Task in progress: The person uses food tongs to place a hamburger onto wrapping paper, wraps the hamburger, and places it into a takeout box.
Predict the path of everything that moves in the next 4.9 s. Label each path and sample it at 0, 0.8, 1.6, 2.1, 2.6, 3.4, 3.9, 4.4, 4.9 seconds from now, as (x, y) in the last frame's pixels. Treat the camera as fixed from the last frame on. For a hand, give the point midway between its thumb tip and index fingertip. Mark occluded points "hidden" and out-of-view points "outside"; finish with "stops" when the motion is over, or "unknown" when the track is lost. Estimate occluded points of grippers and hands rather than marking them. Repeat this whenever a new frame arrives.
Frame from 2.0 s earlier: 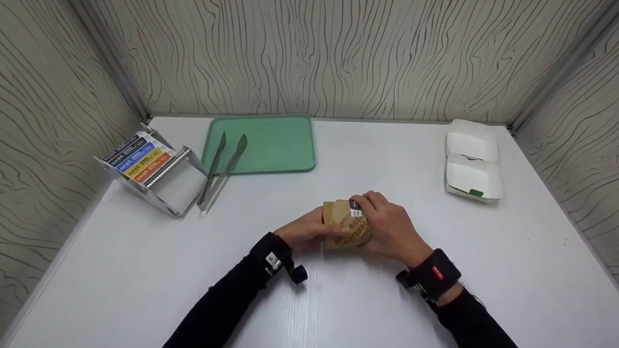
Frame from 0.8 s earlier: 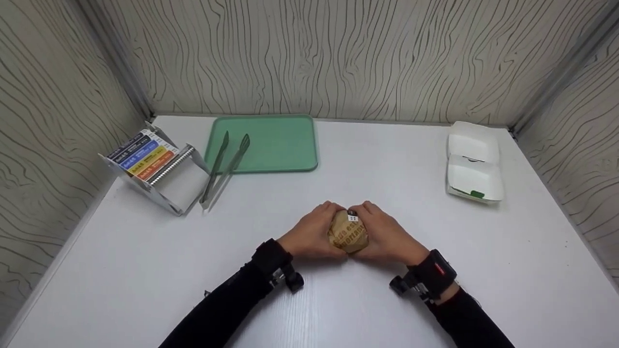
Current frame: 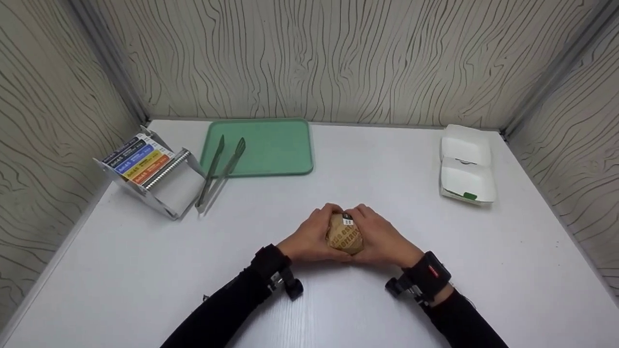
hamburger wrapped in brown paper: (344, 233) (345, 233) (354, 236) stops
white and green clamshell takeout box: (467, 165) (467, 165) (465, 165) (455, 165) (381, 173) (385, 170) (361, 168) (362, 173) (376, 170)
right hand: (349, 246) (350, 241) (464, 209) (455, 211) (393, 216) (413, 202) (409, 194) (415, 189) (396, 214)

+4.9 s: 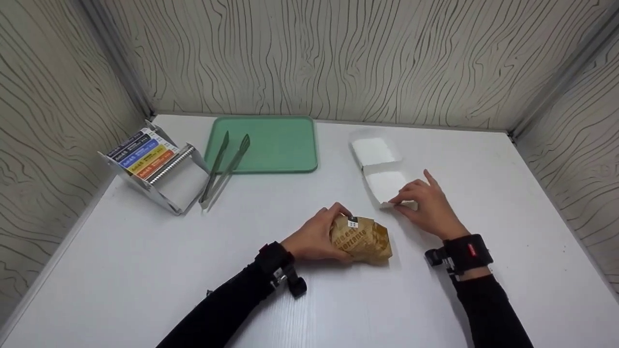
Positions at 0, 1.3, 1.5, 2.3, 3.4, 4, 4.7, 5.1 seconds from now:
hamburger wrapped in brown paper: (360, 239) (361, 242) (361, 246) (351, 213) (352, 217) (349, 215) (338, 210) (340, 223)
white and green clamshell takeout box: (381, 169) (379, 180) (378, 181) (348, 181) (343, 188) (342, 188) (342, 188) (344, 199)
left hand: (360, 247) (361, 252) (361, 253) (352, 224) (353, 226) (352, 224) (343, 218) (347, 220)
right hand: (400, 214) (408, 191) (409, 191) (382, 209) (375, 216) (372, 222) (369, 213) (364, 231)

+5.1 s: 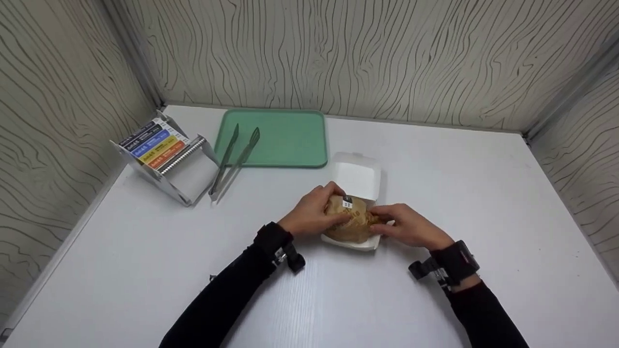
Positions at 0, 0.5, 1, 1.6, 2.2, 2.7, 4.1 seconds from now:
hamburger wrapped in brown paper: (349, 219) (347, 219) (355, 218) (359, 217) (361, 221) (362, 222) (359, 226)
left hand: (356, 217) (343, 223) (350, 217) (349, 220) (352, 228) (349, 231) (343, 215)
right hand: (373, 229) (376, 225) (381, 224) (387, 218) (388, 225) (387, 226) (389, 216)

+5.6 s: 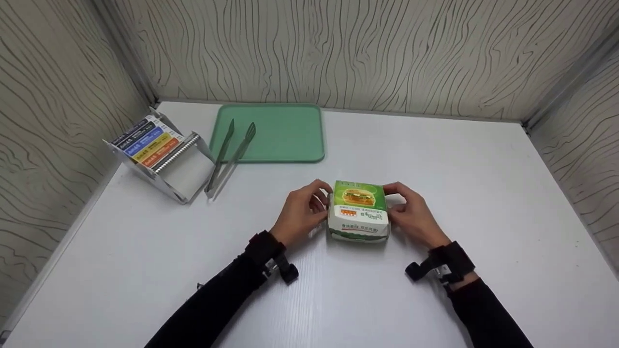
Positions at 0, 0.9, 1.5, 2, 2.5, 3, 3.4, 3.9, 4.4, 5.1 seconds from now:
left hand: (338, 212) (344, 227) (345, 223) (343, 222) (338, 218) (338, 214) (336, 217) (344, 222) (346, 222) (347, 217)
right hand: (390, 209) (388, 209) (392, 212) (390, 215) (382, 219) (377, 221) (377, 222) (378, 233) (378, 224) (381, 223)

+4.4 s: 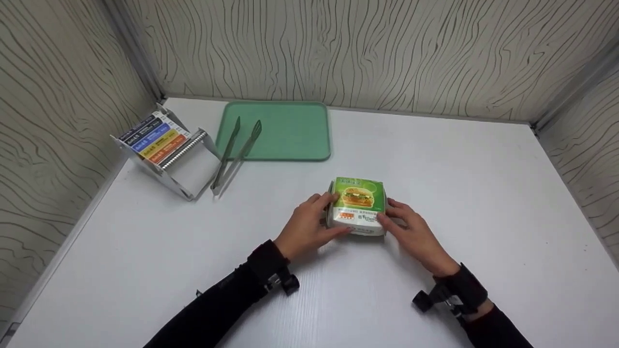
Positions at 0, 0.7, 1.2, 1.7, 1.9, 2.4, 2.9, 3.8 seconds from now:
left hand: (352, 222) (352, 217) (352, 217) (340, 213) (339, 214) (346, 214) (350, 211) (350, 204)
right hand: (383, 224) (386, 223) (389, 219) (384, 214) (378, 225) (384, 220) (382, 217) (376, 202)

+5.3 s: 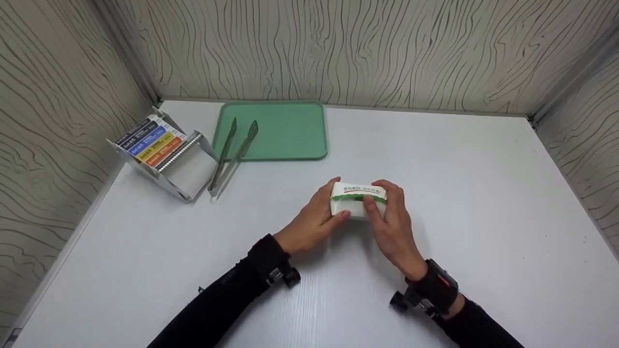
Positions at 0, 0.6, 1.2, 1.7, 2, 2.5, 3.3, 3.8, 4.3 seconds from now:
right hand: (376, 199) (377, 199) (377, 200) (377, 201) (376, 203) (374, 202) (366, 209) (368, 215) (371, 206)

